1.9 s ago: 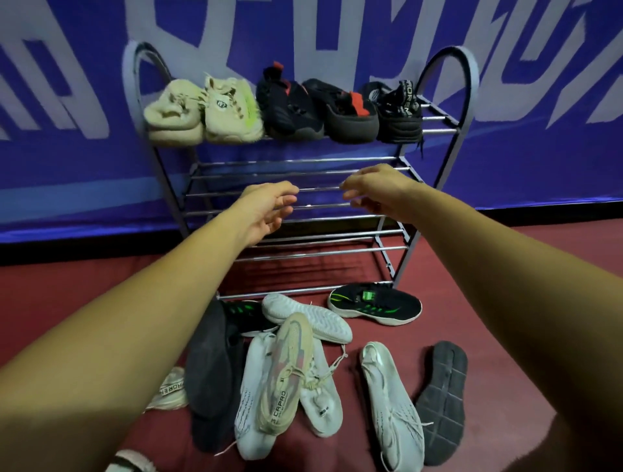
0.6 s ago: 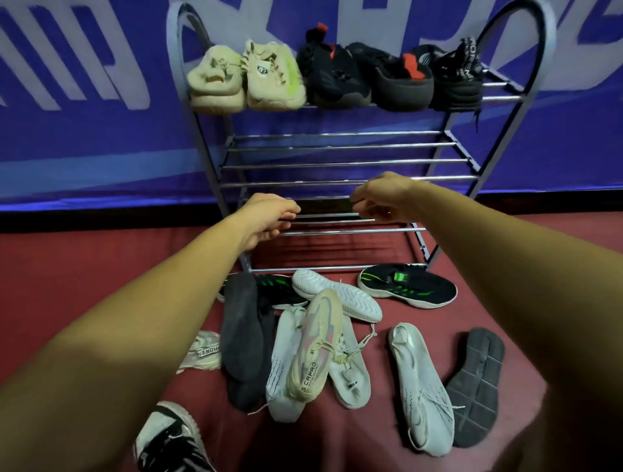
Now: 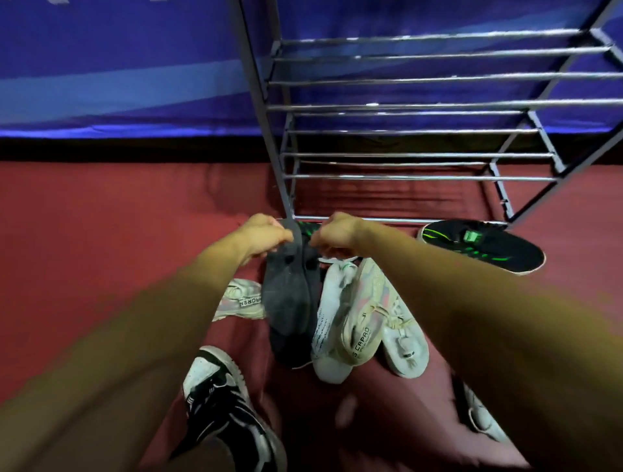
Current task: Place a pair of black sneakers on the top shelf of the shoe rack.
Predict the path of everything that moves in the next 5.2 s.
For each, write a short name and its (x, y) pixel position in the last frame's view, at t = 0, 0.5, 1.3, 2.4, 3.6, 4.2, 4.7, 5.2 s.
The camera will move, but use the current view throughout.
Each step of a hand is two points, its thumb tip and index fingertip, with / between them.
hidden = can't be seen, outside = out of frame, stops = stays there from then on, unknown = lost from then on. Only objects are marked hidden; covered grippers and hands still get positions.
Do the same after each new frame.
black shoe with grey sole and orange marks: (286, 277) (287, 275) (355, 216) (469, 145) (405, 270) stops
black sneaker with white pattern: (293, 348) (293, 348) (293, 348) (293, 348) (293, 348) (293, 348) (293, 348) (296, 300)
left hand: (291, 239)/(288, 238) (276, 285)/(267, 282) (358, 209)/(349, 223) (532, 121)/(558, 116) (405, 144)/(402, 147) (361, 205)/(353, 204) (295, 255)/(297, 255) (294, 290)/(288, 284)
right hand: (313, 246)/(320, 250) (305, 284)/(311, 287) (362, 242)/(369, 224) outside (478, 153)/(476, 157) (399, 208)/(395, 212) (341, 261)/(342, 267) (320, 280)/(326, 285)

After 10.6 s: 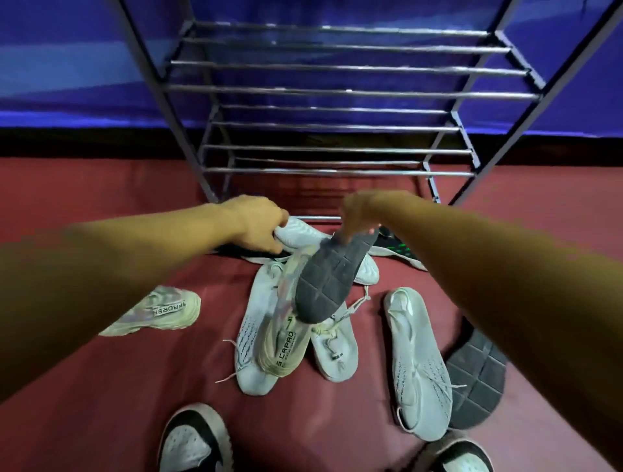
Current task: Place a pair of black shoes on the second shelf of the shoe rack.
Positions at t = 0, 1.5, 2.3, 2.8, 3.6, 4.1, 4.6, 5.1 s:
black shoe with grey sole and orange marks: (333, 274) (246, 145) (202, 65) (204, 51) (205, 49) (202, 43) stops
left hand: (279, 248)/(277, 225) (234, 147)/(242, 160) (187, 67)/(197, 84) (181, 100)/(170, 94) (187, 88)/(177, 85) (258, 143)/(253, 138) (404, 225)/(399, 215) (483, 298)/(471, 289)
right hand: (341, 243)/(354, 234) (303, 107)/(308, 120) (205, 91)/(227, 94) (207, 86)/(213, 82) (204, 84)/(232, 72) (272, 128)/(275, 118) (444, 226)/(456, 234) (510, 311)/(521, 302)

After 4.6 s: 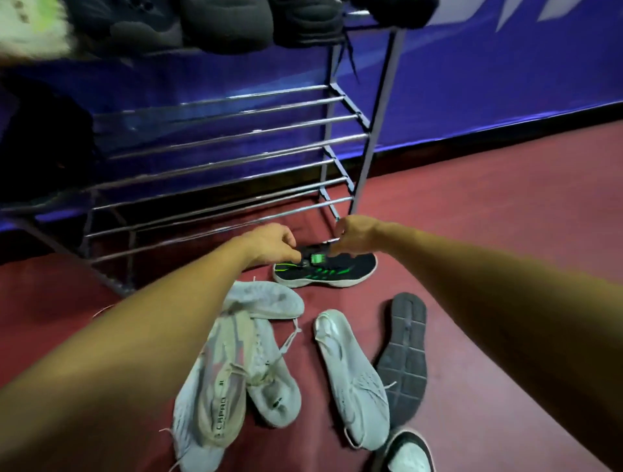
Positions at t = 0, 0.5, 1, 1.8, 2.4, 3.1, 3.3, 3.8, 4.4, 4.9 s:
black shoe with grey sole and orange marks: (403, 358) (403, 358) (403, 355) (367, 291) (170, 256) (106, 230) (104, 226) (95, 215) (104, 219) (150, 257)
left hand: (299, 261)/(295, 252) (388, 300)/(380, 293) (398, 323)/(398, 306) (341, 266)/(347, 242) (154, 207)/(140, 208) (80, 190)/(80, 192) (37, 162)/(81, 192) (3, 149)/(99, 206) (49, 234)/(92, 220) (123, 260)/(113, 254)
right hand: (330, 254)/(344, 256) (411, 304)/(420, 291) (412, 332)/(421, 311) (365, 254)/(364, 227) (156, 184)/(180, 159) (75, 176)/(102, 167) (62, 156)/(97, 152) (57, 207)/(88, 176) (157, 251)/(166, 219) (175, 260)/(192, 254)

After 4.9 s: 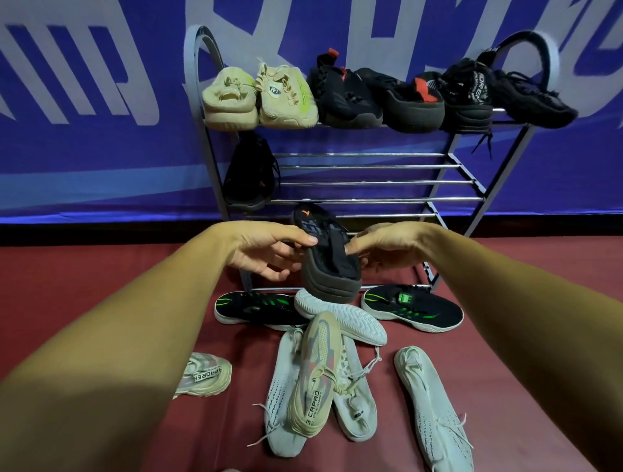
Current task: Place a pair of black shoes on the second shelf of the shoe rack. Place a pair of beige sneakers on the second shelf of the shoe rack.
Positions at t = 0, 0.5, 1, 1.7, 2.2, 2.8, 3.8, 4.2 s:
black shoe with grey sole and orange marks: (326, 253) (313, 213) (301, 186) (294, 174) stops
beige sneaker with lettered tongue: (316, 374) (316, 374) (316, 374) (316, 374) (316, 374) (316, 374) (331, 328) (346, 264)
left hand: (316, 250)/(310, 245) (305, 211)/(301, 212) (289, 193)/(284, 186) (291, 187)/(279, 176) (285, 209)/(275, 190) (311, 314)/(300, 306) (327, 320)/(320, 294) (334, 255)/(332, 243)
right hand: (341, 259)/(344, 259) (324, 224)/(326, 222) (311, 189)/(313, 194) (315, 187)/(318, 189) (310, 230)/(319, 234) (329, 298)/(338, 286) (346, 307)/(352, 313) (364, 247)/(377, 259)

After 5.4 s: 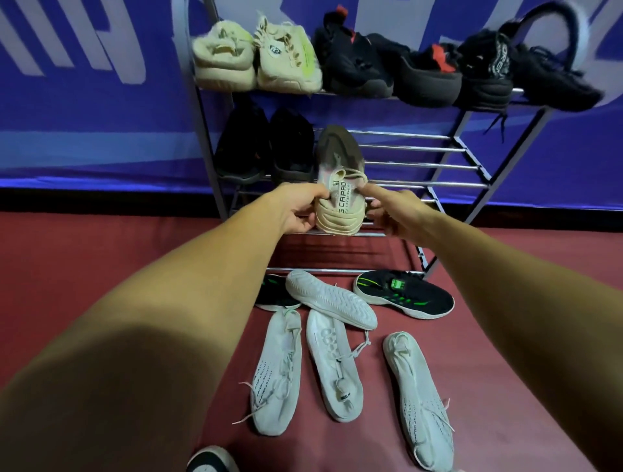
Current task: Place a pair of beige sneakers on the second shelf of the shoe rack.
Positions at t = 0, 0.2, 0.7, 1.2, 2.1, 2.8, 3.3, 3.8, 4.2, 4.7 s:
beige sneaker with lettered tongue: (340, 182) (339, 179) (339, 158) (339, 154) (339, 161) stops
beige sneaker with lettered tongue: (188, 355) (188, 355) (188, 355) (188, 355) (188, 355) (188, 355) (188, 355) (173, 359) (204, 323) (294, 271)
left hand: (329, 198)/(325, 196) (333, 190)/(329, 190) (343, 183)/(336, 195) (338, 175)/(334, 179) (297, 211)/(287, 217) (220, 275)/(213, 273) (158, 337)/(161, 325) (159, 327)/(167, 331) (195, 290)/(195, 299) (300, 238)/(307, 250)
right hand: (354, 185)/(363, 208) (350, 200)/(354, 217) (353, 176)/(360, 192) (345, 173)/(353, 186) (305, 222)/(322, 228) (220, 277)/(236, 274) (192, 330)/(206, 322) (196, 344)/(205, 337) (225, 314)/(234, 308) (339, 248)/(348, 250)

